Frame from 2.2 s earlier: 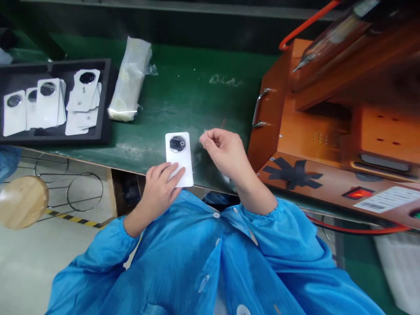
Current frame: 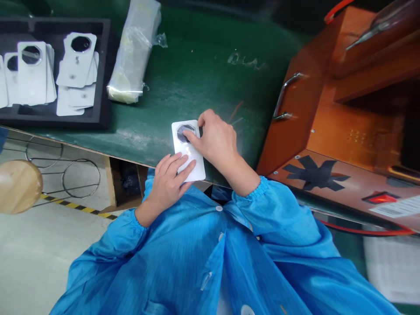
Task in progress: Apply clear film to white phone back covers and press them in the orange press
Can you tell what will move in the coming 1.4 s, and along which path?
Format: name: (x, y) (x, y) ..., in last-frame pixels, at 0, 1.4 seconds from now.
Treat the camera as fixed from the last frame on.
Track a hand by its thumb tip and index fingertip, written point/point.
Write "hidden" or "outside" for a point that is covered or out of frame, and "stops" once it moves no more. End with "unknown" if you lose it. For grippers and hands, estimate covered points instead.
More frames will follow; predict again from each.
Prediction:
white phone back cover: (188, 151) outside
right hand: (187, 131)/(195, 127) outside

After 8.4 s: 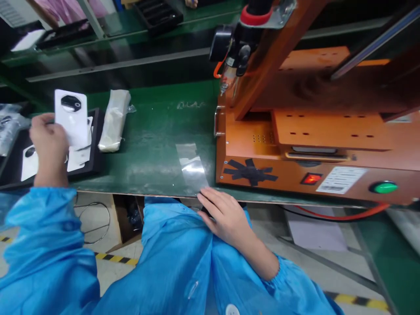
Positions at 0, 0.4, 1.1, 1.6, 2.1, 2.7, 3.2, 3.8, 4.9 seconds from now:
white phone back cover: (72, 117) (157, 157) (157, 163) (157, 163) (157, 163) (157, 163) (157, 163) (157, 163) (167, 174)
clear film strip: (192, 168) (195, 167) (176, 193) hidden hidden (159, 205) hidden hidden hidden
small clear film piece: hidden hidden hidden hidden hidden hidden (165, 190) (161, 194) (164, 161)
left hand: (63, 124)/(63, 128) (152, 164)/(147, 156) (179, 170)/(177, 168) (178, 194)/(184, 192) (162, 208)/(166, 207) (155, 209)/(162, 206) (124, 196)/(120, 196) (154, 189)/(155, 196) (176, 199)/(172, 183)
right hand: (200, 209)/(194, 194) (212, 207)/(200, 195) (193, 239)/(183, 224) (180, 194)/(177, 186) (160, 206)/(155, 202) (165, 195)/(161, 196) (173, 193)/(164, 190) (174, 204)/(153, 208) (167, 157)/(171, 163)

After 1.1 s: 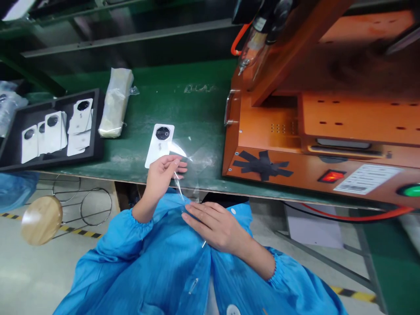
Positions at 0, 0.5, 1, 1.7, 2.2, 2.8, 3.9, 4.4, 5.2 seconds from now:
white phone back cover: (159, 146) (159, 146) (159, 146) (159, 146) (159, 146) (159, 146) (169, 163) stops
clear film strip: (179, 184) hidden hidden (161, 195) hidden hidden hidden hidden hidden
small clear film piece: hidden hidden hidden hidden (167, 180) (163, 184) (167, 150) stops
left hand: (183, 160)/(181, 158) (181, 185)/(187, 183) (163, 198)/(168, 197) (156, 199)/(163, 196) (125, 183)/(121, 183) (156, 179)/(157, 186) (178, 190)/(175, 173) unknown
right hand: (194, 231)/(184, 216) (183, 185)/(180, 177) (162, 197)/(157, 192) (168, 185)/(163, 186) (176, 183)/(166, 180) (176, 195)/(155, 198) (171, 146)/(175, 153) (169, 148)/(174, 153) (167, 150)/(172, 153)

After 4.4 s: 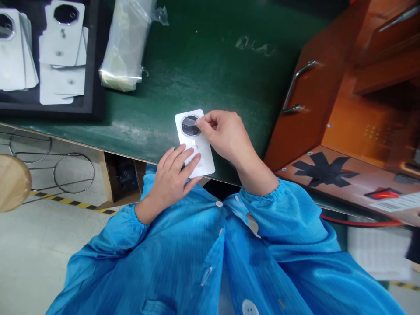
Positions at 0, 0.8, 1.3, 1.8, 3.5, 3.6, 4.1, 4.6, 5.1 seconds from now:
white phone back cover: hidden hidden hidden hidden (310, 216) (312, 213) (290, 190) (285, 191) outside
white phone back cover: (194, 143) (194, 143) (197, 141) (348, 211) outside outside outside outside hidden
right hand: (197, 121)/(200, 129) (193, 124)/(198, 129) (198, 168)/(192, 147) (335, 244)/(328, 233) outside outside (404, 213)/outside outside outside

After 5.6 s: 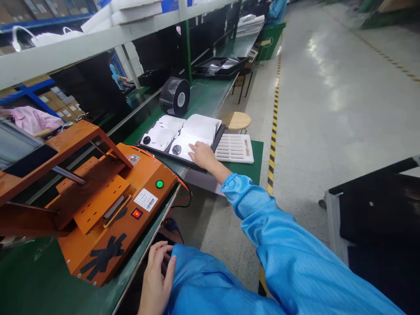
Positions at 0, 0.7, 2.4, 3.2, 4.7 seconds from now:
left hand: (173, 257)/(173, 249) (204, 168)/(201, 156) (212, 211)/(218, 202) (194, 132)/(187, 128) (162, 127)/(149, 126)
right hand: (189, 153)/(188, 146) (208, 128)/(209, 122) (205, 124)/(211, 118) (207, 131)/(210, 129) (172, 94)/(160, 92)

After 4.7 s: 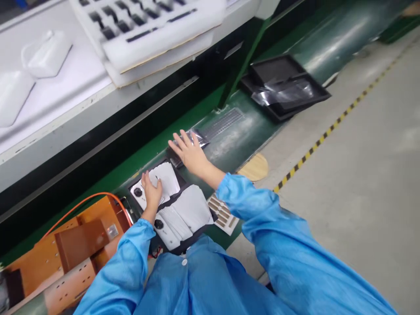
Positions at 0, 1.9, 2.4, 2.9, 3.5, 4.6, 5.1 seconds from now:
large dark film roll: (187, 147) (216, 122) (238, 133) (235, 138) stops
bunch of white phone back covers: (156, 185) (155, 189) (155, 189) (156, 191) (150, 193) (152, 190) (148, 193)
left hand: (159, 180)/(146, 170) (164, 214)/(162, 209) (160, 219)/(158, 213) unknown
right hand: (180, 157)/(167, 147) (212, 120)/(219, 120) (217, 138)/(227, 129) (170, 182)/(178, 179) (164, 191)/(164, 180) (158, 191)/(162, 183) (155, 193)/(162, 187)

